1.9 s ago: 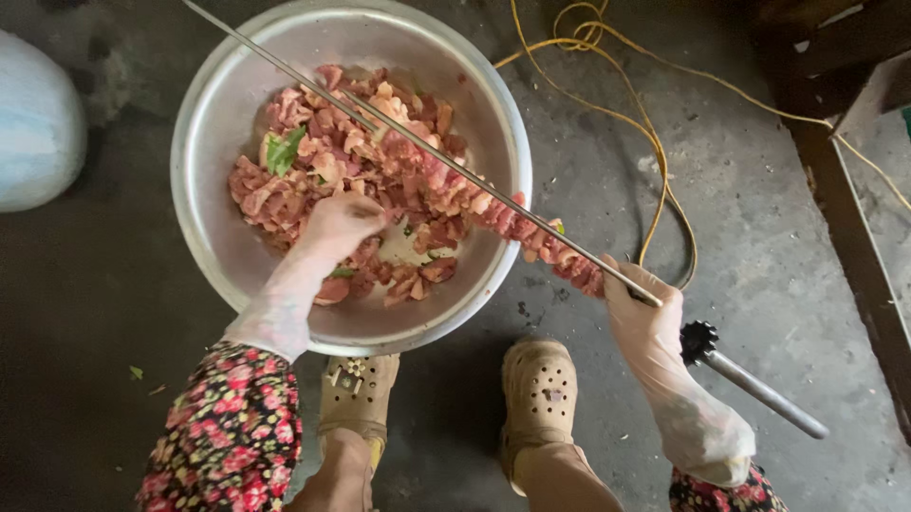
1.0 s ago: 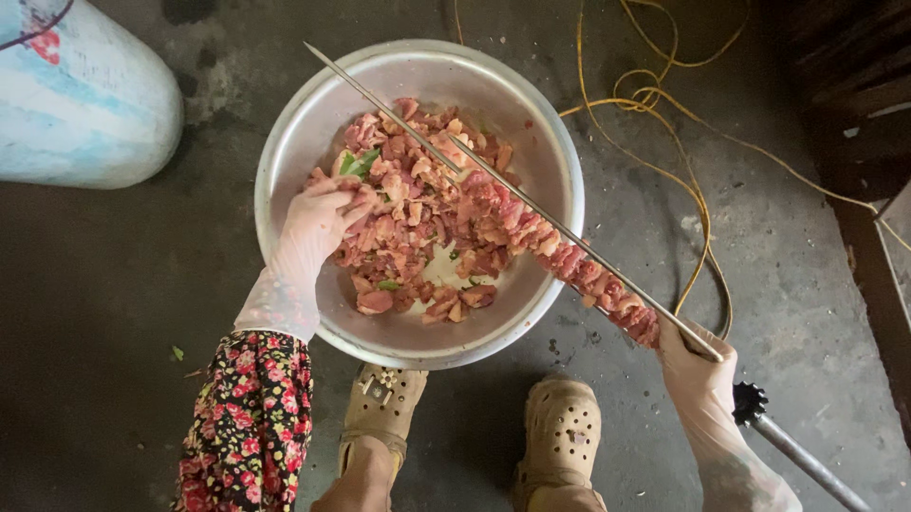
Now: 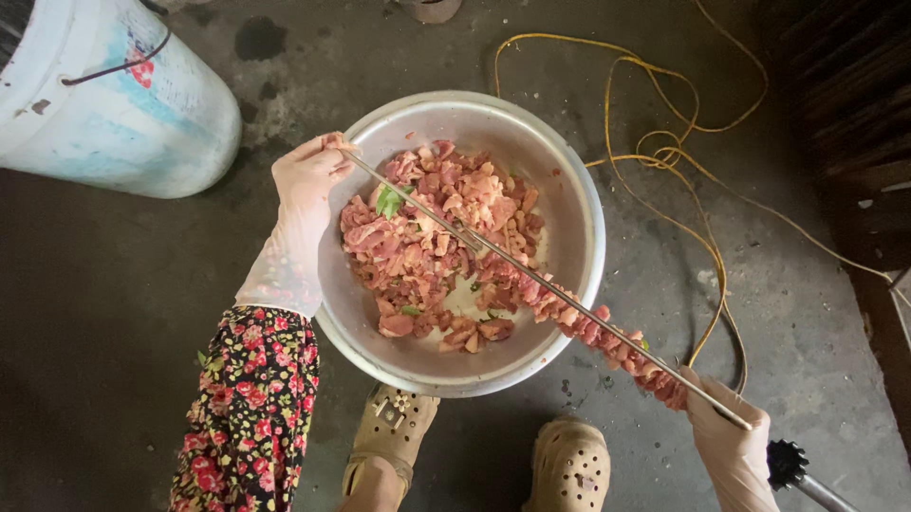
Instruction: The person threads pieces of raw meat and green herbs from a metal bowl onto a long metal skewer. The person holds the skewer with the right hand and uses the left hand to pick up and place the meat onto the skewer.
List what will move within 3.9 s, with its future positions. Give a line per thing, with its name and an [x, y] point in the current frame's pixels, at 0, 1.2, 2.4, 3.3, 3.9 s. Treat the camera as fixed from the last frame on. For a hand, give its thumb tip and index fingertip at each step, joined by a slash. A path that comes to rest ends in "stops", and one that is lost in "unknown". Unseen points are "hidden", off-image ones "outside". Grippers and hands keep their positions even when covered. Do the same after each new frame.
long pronged metal skewer with meat: [581, 323] [588, 303] [588, 309] [587, 313] [594, 334]
raw meat piece: hidden hidden [419, 228] [377, 195] [343, 156]
left hand: [341, 152]/[343, 140] [456, 261]/[466, 256] [407, 230]/[413, 218] [371, 194]/[370, 178] [346, 160]/[340, 146]
right hand: [688, 383]/[681, 387] [674, 367]/[667, 376] [680, 372]/[674, 384] [688, 379]/[681, 384] [682, 379]/[679, 387]

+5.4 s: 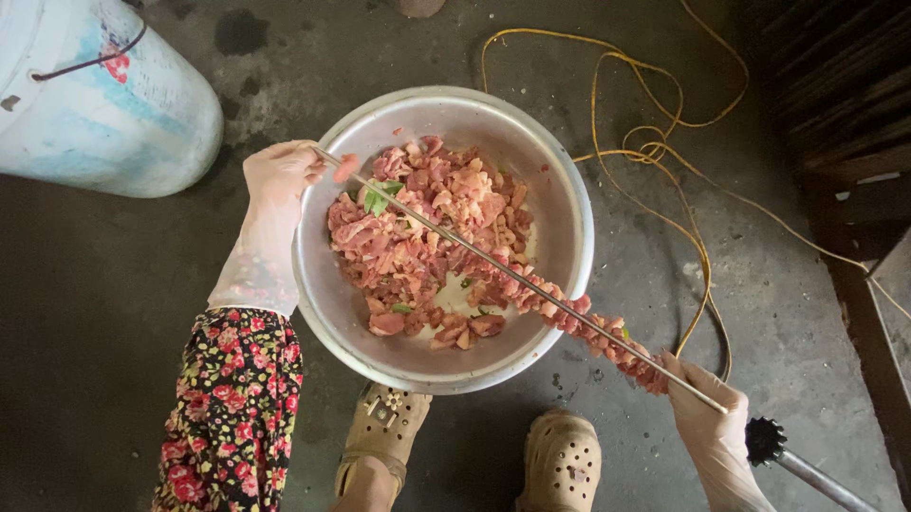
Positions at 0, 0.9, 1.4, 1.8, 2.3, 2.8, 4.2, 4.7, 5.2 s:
raw meat piece: [336, 166] [463, 216] hidden hidden hidden hidden hidden hidden hidden
raw meat piece: hidden hidden hidden [346, 183] [313, 158] [316, 153] hidden hidden hidden
raw meat piece: hidden hidden hidden hidden hidden hidden hidden [333, 175] [314, 154]
left hand: [312, 149]/[318, 147] [457, 230]/[458, 219] [432, 259]/[437, 254] [353, 192]/[357, 187] [316, 164]/[317, 156] [310, 156]/[313, 145] [442, 251]/[446, 251] [327, 173]/[332, 166] [314, 167]/[312, 154]

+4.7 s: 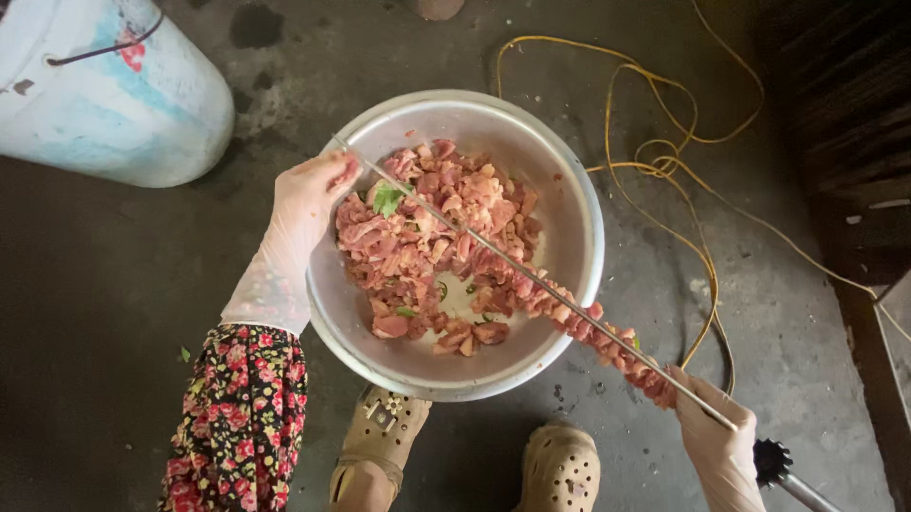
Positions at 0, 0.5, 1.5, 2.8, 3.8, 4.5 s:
raw meat piece: [346, 169] [328, 147] hidden hidden hidden hidden
raw meat piece: hidden hidden hidden [376, 202] [333, 147] hidden
left hand: [341, 167]/[346, 161] [327, 161]/[326, 147] [427, 213]/[432, 191] [369, 198]/[373, 198] [329, 153]/[333, 137] [429, 211]/[427, 210]
right hand: [676, 380]/[668, 380] [674, 383]/[673, 382] [658, 378]/[656, 389] [679, 383]/[665, 387] [679, 388]/[675, 394] [677, 377]/[669, 383]

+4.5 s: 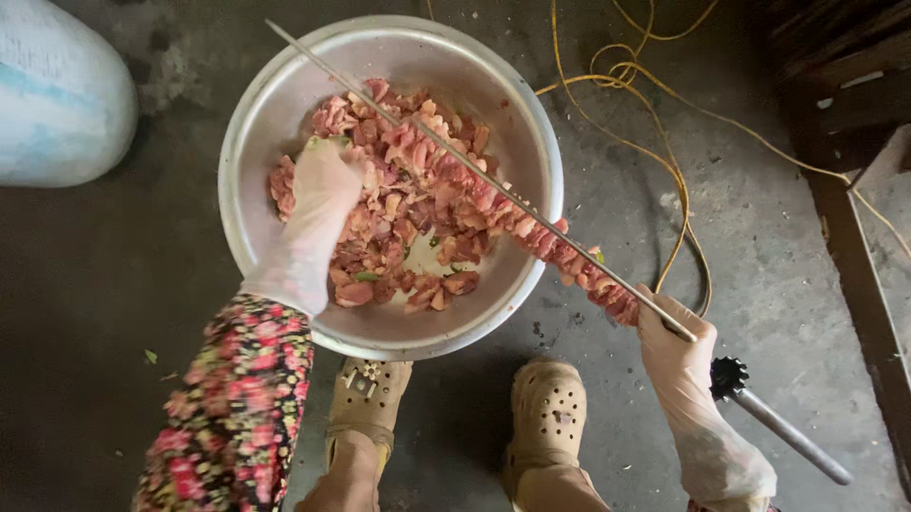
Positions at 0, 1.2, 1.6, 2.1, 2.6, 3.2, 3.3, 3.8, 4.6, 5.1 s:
raw meat piece: hidden [246, 90] [265, 90] [248, 108] [380, 131] hidden hidden hidden hidden hidden
raw meat piece: hidden hidden hidden hidden hidden hidden [379, 228] [255, 128] hidden hidden
left hand: [362, 158]/[361, 157] [239, 88]/[238, 64] [274, 128]/[252, 102] [227, 108]/[233, 96] [357, 148]/[367, 121] [384, 242]/[377, 233] [370, 226]/[365, 221] [256, 123]/[267, 122] [312, 133]/[318, 108] [383, 240]/[387, 240]

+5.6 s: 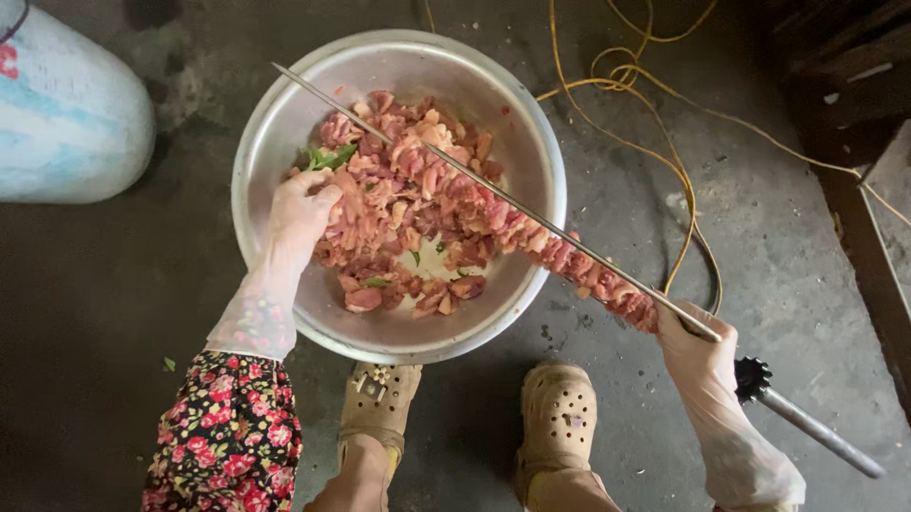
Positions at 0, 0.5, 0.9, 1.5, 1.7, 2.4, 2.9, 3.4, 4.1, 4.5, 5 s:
long pronged metal skewer with meat: [564, 259] [569, 258] [568, 263] [557, 265] [563, 266] [557, 272] [563, 278] [558, 276] [560, 266] [565, 270] [558, 274]
raw meat piece: [336, 193] [308, 161] [283, 143] [297, 115] [302, 117] [270, 127] [276, 125] [360, 136] hidden hidden hidden
raw meat piece: hidden hidden hidden hidden hidden hidden hidden hidden hidden [360, 149] [253, 116]
left hand: [338, 191]/[334, 179] [290, 156]/[288, 151] [275, 126]/[278, 121] [285, 123]/[280, 101] [304, 132]/[270, 103] [255, 111]/[264, 104] [254, 119]/[263, 100] [356, 153]/[341, 110] [338, 188]/[332, 180] [352, 120]/[360, 117] [259, 106]/[263, 103]
right hand: [661, 302]/[656, 320] [664, 303]/[659, 320] [662, 302]/[656, 311] [647, 303]/[641, 311] [655, 305]/[650, 312] [658, 312]/[659, 322] [653, 315]/[650, 321] [630, 316]/[629, 318] [651, 309]/[649, 309] [654, 315]/[647, 318] [649, 314]/[641, 313]

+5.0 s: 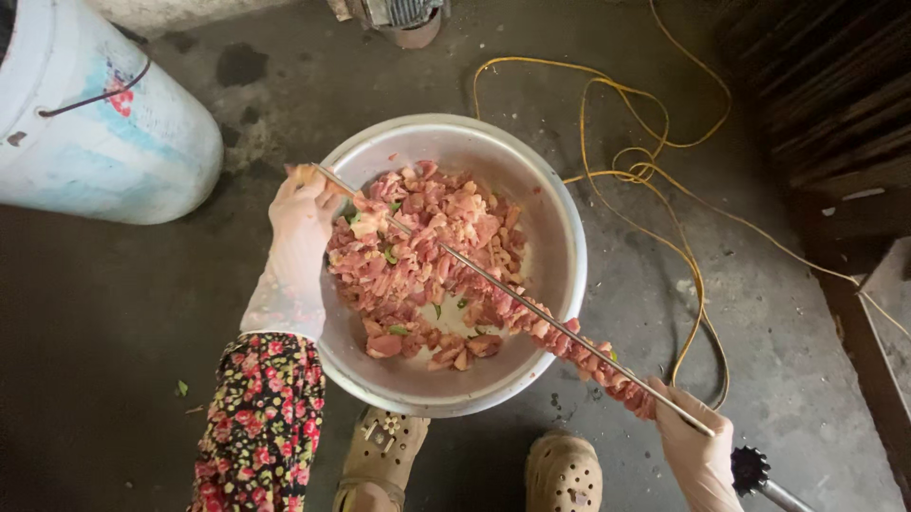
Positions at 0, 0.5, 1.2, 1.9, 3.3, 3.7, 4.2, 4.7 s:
long pronged metal skewer with meat: [567, 346] [567, 333] [565, 339] [567, 342] [561, 325] [538, 302] [514, 262] [521, 298]
raw meat piece: [307, 178] [346, 214] [322, 180] [310, 175] hidden hidden hidden hidden
left hand: [315, 171]/[318, 168] [355, 222]/[350, 209] [324, 180]/[321, 176] [307, 171]/[316, 160] [389, 182]/[414, 179] [440, 190]/[460, 201] [463, 200]/[484, 204] [328, 146]/[356, 156]
right hand: [653, 393]/[646, 392] [659, 386]/[656, 390] [657, 386]/[652, 386] [655, 388]/[651, 384] [634, 369]/[628, 371] [611, 347]/[600, 352] [585, 311]/[573, 318] [616, 332]/[611, 347]

